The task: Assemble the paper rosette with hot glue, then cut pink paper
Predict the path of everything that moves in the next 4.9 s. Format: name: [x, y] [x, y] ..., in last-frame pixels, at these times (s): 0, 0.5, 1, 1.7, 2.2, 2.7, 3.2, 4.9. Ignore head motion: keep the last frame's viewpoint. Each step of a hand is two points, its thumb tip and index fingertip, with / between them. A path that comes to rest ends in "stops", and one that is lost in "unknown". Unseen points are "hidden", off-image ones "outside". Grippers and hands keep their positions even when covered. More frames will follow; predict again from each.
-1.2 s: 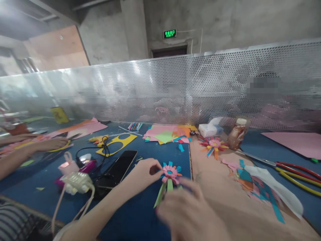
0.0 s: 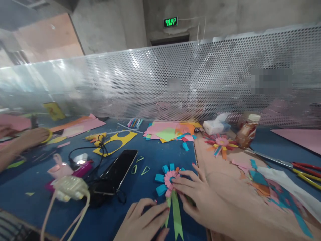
pink and blue paper rosette with green tails: [171, 180] [171, 180] [172, 181] [173, 180] [173, 181] [173, 181] [172, 181] [174, 188]
left hand: [164, 221]/[170, 211] [162, 222]/[170, 209] [163, 193]/[169, 192] [159, 191]/[166, 176] [160, 193]/[165, 177] [160, 194]/[165, 179] [156, 190]/[162, 178] unknown
right hand: [181, 192]/[169, 189] [179, 192]/[168, 190] [179, 195]/[168, 191] [182, 198]/[172, 189] [181, 199]/[170, 188] [184, 194]/[172, 192] [191, 170]/[184, 173] [180, 182]/[180, 178]

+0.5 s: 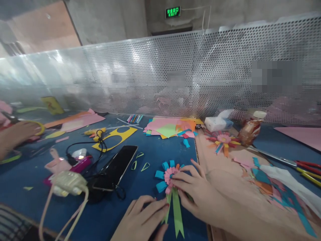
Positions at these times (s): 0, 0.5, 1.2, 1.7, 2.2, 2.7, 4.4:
pink and blue paper rosette with green tails: [172, 177] [172, 178] [174, 177] [174, 178] [174, 178] [172, 178] [175, 187]
left hand: [162, 219]/[171, 207] [163, 191]/[170, 189] [159, 188]/[166, 173] [160, 189]/[165, 174] [161, 191]/[166, 175] [156, 186]/[162, 175] unknown
right hand: [180, 189]/[168, 187] [179, 192]/[169, 188] [182, 196]/[172, 186] [182, 197]/[170, 185] [185, 192]/[172, 189] [192, 168]/[185, 170] [182, 180]/[182, 176]

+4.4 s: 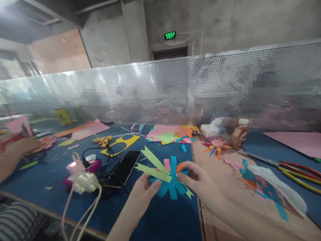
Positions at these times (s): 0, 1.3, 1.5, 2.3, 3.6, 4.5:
pink and blue paper rosette with green tails: [172, 178] [173, 189] [173, 188] [177, 188] [179, 188] [169, 177]
right hand: [176, 172]/[176, 171] [176, 190]/[171, 182] [174, 189]/[173, 188] [174, 189]/[178, 193] [185, 182]/[181, 187] [195, 221]/[186, 203]

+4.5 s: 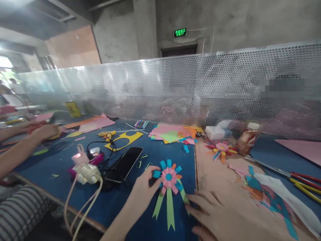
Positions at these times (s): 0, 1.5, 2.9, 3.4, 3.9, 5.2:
pink and blue paper rosette with green tails: [169, 177] [172, 185] stops
left hand: [162, 176]/[162, 172] [163, 183]/[165, 178] [178, 221]/[182, 188] [177, 222]/[184, 189] [176, 220]/[186, 208] [181, 227]/[187, 204]
right hand: [194, 226]/[184, 206] outside/[190, 218] [200, 222]/[191, 220] [197, 226]/[187, 218] outside/[184, 219] [196, 216]/[194, 225]

